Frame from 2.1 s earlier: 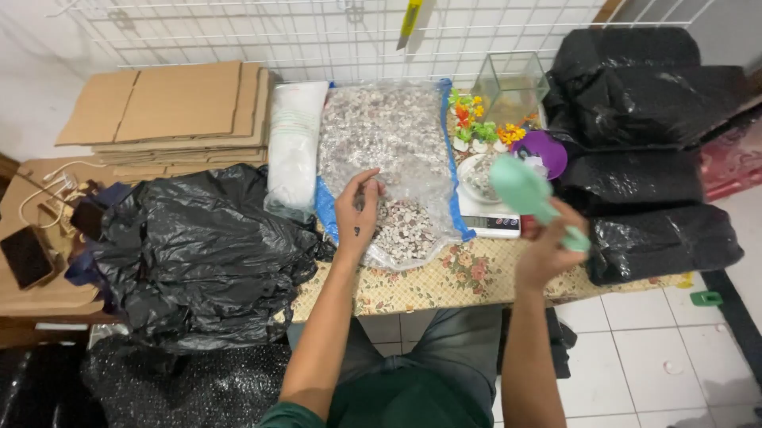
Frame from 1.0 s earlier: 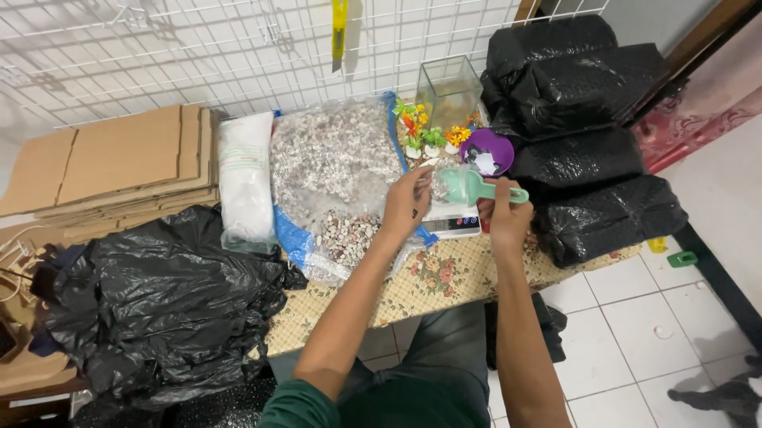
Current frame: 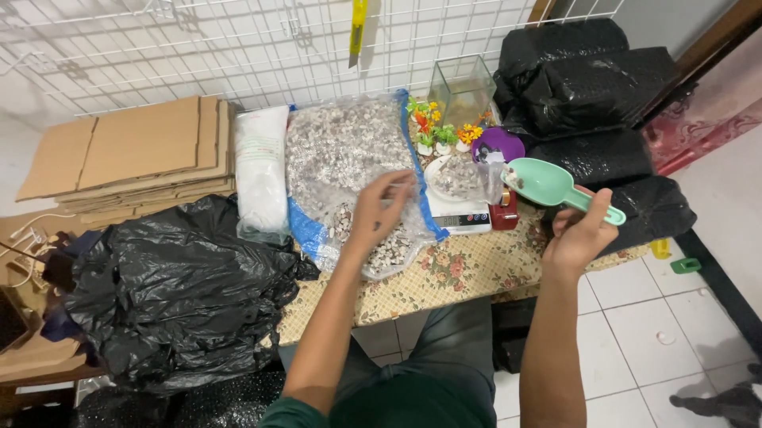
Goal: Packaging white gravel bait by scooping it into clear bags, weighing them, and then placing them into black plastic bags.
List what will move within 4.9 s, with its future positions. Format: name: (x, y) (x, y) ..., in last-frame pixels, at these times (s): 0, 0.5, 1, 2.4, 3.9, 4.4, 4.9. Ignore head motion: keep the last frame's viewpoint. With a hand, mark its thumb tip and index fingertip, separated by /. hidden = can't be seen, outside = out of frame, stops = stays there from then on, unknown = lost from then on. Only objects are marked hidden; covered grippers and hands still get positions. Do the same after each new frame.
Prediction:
mint green plastic scoop: (555, 188) (453, 209) (428, 219) (482, 180) (507, 192) (535, 201) (542, 198)
left hand: (409, 188)/(414, 173) (358, 197)/(365, 189) (355, 198)/(362, 191) (443, 183)/(449, 155) (352, 185)/(375, 168) (341, 189)/(351, 171) (343, 186)/(354, 174)
right hand: (608, 193)/(576, 189) (494, 193)/(470, 203) (428, 230)/(428, 219) (517, 176)/(495, 178) (543, 198)/(522, 195) (578, 210)/(550, 204) (586, 213)/(558, 204)

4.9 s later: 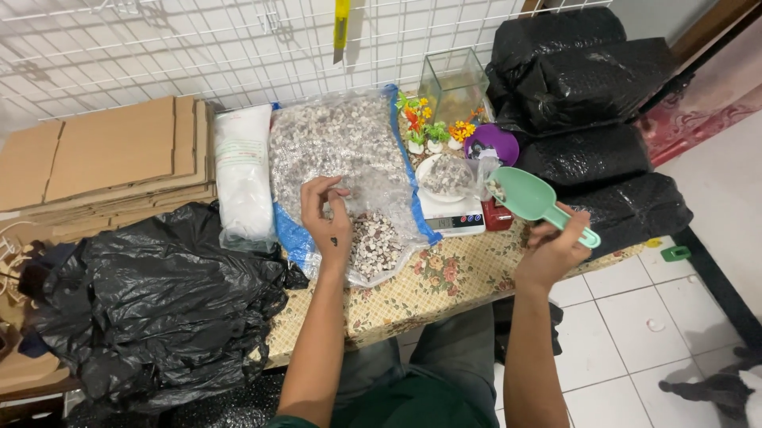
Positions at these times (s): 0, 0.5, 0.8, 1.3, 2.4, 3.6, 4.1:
mint green plastic scoop: (537, 201) (484, 208) (418, 215) (410, 218) (486, 192) (558, 199) (504, 207)
left hand: (330, 192)/(341, 179) (332, 195)/(353, 182) (318, 196)/(346, 182) (311, 197)/(342, 181) (436, 198)/(443, 190) (368, 199)/(379, 189) (327, 214)/(339, 204)
right hand: (583, 217)/(553, 206) (534, 208)/(506, 205) (457, 211)/(436, 209) (415, 249)/(418, 235) (512, 194)/(498, 191) (617, 206)/(580, 200) (563, 208)/(528, 209)

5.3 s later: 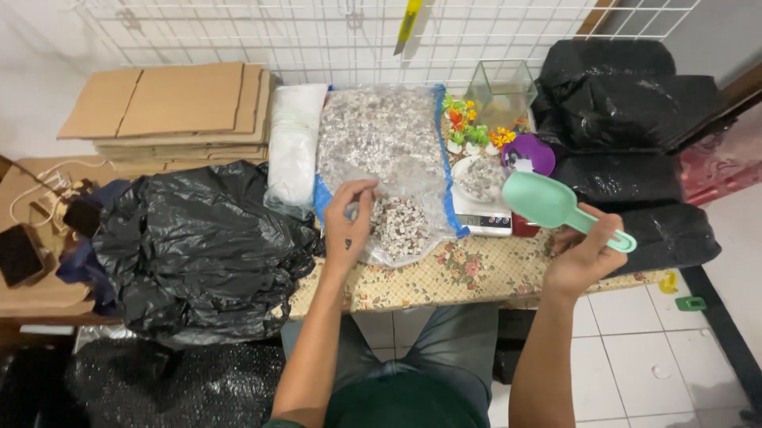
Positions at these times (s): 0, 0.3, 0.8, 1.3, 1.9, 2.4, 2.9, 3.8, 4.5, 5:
mint green plastic scoop: (556, 206) (475, 218) (454, 211) (457, 209) (542, 211) (573, 207) (594, 219) (430, 201) (376, 192) (376, 187)
left hand: (369, 193)/(377, 181) (373, 192)/(386, 182) (380, 206)/(390, 198) (376, 208)/(388, 197) (382, 201)/(396, 191) (416, 198)/(431, 190) (411, 198)/(421, 188) (446, 228)/(418, 192) (402, 216)/(366, 186) (395, 210)/(363, 177)
right hand: (613, 221)/(578, 214) (513, 208)/(492, 211) (491, 206)/(471, 204) (493, 207)/(475, 202) (597, 219)/(563, 214) (600, 216)/(584, 211) (657, 247)/(620, 225) (512, 214)/(567, 175) (496, 173)/(522, 131) (392, 243)/(399, 197)

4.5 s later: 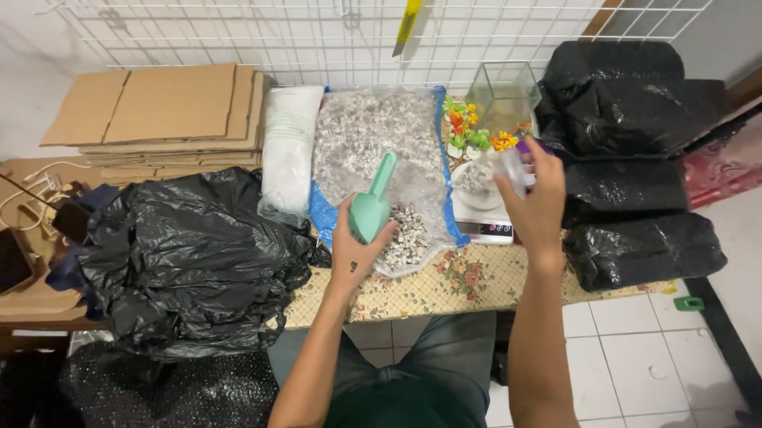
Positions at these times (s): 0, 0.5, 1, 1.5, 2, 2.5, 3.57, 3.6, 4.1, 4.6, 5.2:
mint green plastic scoop: (373, 204) (378, 203) (340, 203) (363, 137) (360, 84) (355, 66) (339, 48) stops
small clear bag of gravel: (491, 176) (486, 179) (486, 179) (486, 179) (486, 179) (486, 179) (495, 185) (494, 185) (476, 181) (383, 146) (378, 149)
left hand: (400, 227)/(363, 194) (393, 224)/(360, 186) (316, 201)/(328, 181) (319, 145)/(318, 110) (321, 131)/(343, 128) (328, 130)/(347, 130) (495, 210)/(493, 159) (497, 210)/(494, 157) (486, 197)/(486, 180) (374, 142)/(384, 134) (378, 141)/(377, 140)
right hand: (498, 180)/(527, 138) (390, 253)/(397, 206) (363, 217)/(361, 189) (342, 161)/(380, 112) (332, 103)/(365, 50) (339, 102)/(368, 45) (500, 198)/(539, 170) (502, 196)/(535, 167) (491, 179)/(524, 152) (384, 155)/(391, 138) (395, 143)/(387, 144)

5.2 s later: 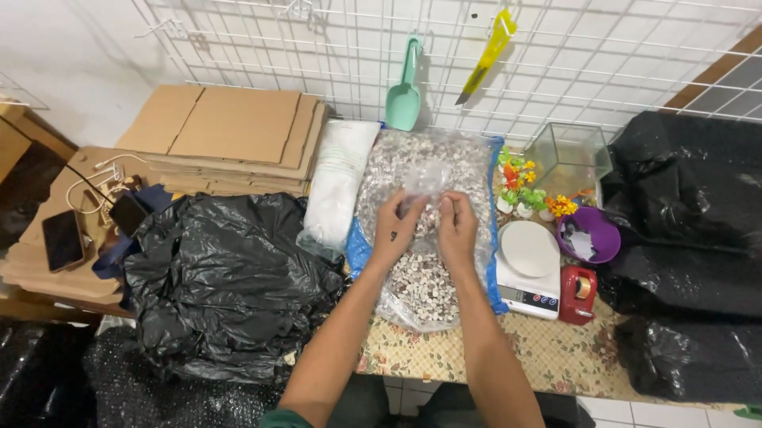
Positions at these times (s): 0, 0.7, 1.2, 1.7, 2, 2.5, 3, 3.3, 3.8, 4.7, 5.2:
small clear bag of gravel: (426, 196) (434, 207) (444, 218) (455, 227) (445, 228) (450, 221) (437, 209) (428, 205) (449, 215) (438, 220) (455, 226)
left hand: (430, 195)/(429, 192) (432, 200)/(434, 189) (436, 212)/(447, 206) (443, 211)/(447, 211) (445, 211)/(446, 208) (445, 207)/(445, 212) (413, 191)/(419, 193) (422, 191)/(426, 190) (424, 196)/(431, 199) (439, 201)/(442, 196) (454, 219)/(457, 215)
right hand: (447, 197)/(438, 197) (445, 202)/(460, 177) (459, 201)/(447, 195) (502, 204)/(465, 180) (447, 200)/(437, 198) (465, 201)/(473, 189) (506, 194)/(508, 188) (433, 207)/(440, 190) (482, 197)/(490, 191) (438, 211)/(445, 202) (491, 198)/(484, 201)

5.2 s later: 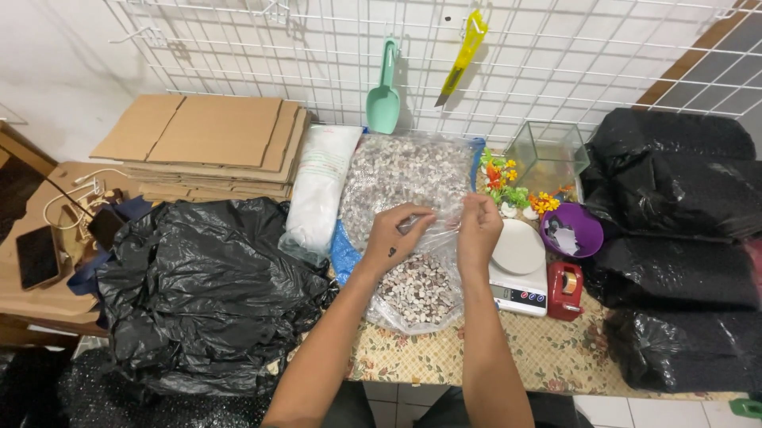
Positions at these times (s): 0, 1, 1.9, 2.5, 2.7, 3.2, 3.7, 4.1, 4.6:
small clear bag of gravel: (438, 226) (436, 222) (435, 215) (432, 212) (436, 215) (440, 220) (445, 227) stops
left hand: (436, 217)/(439, 214) (418, 204)/(424, 207) (425, 208)/(418, 198) (426, 203)/(427, 200) (423, 204)/(425, 203) (424, 207)/(422, 196) (426, 211)/(433, 216) (428, 210)/(435, 215) (420, 208)/(429, 214)
right hand: (472, 196)/(465, 199) (480, 195)/(482, 177) (487, 194)/(494, 185) (464, 198)/(460, 197) (471, 198)/(467, 198) (478, 194)/(467, 196) (476, 192)/(477, 190) (445, 211)/(467, 173) (481, 193)/(486, 192)

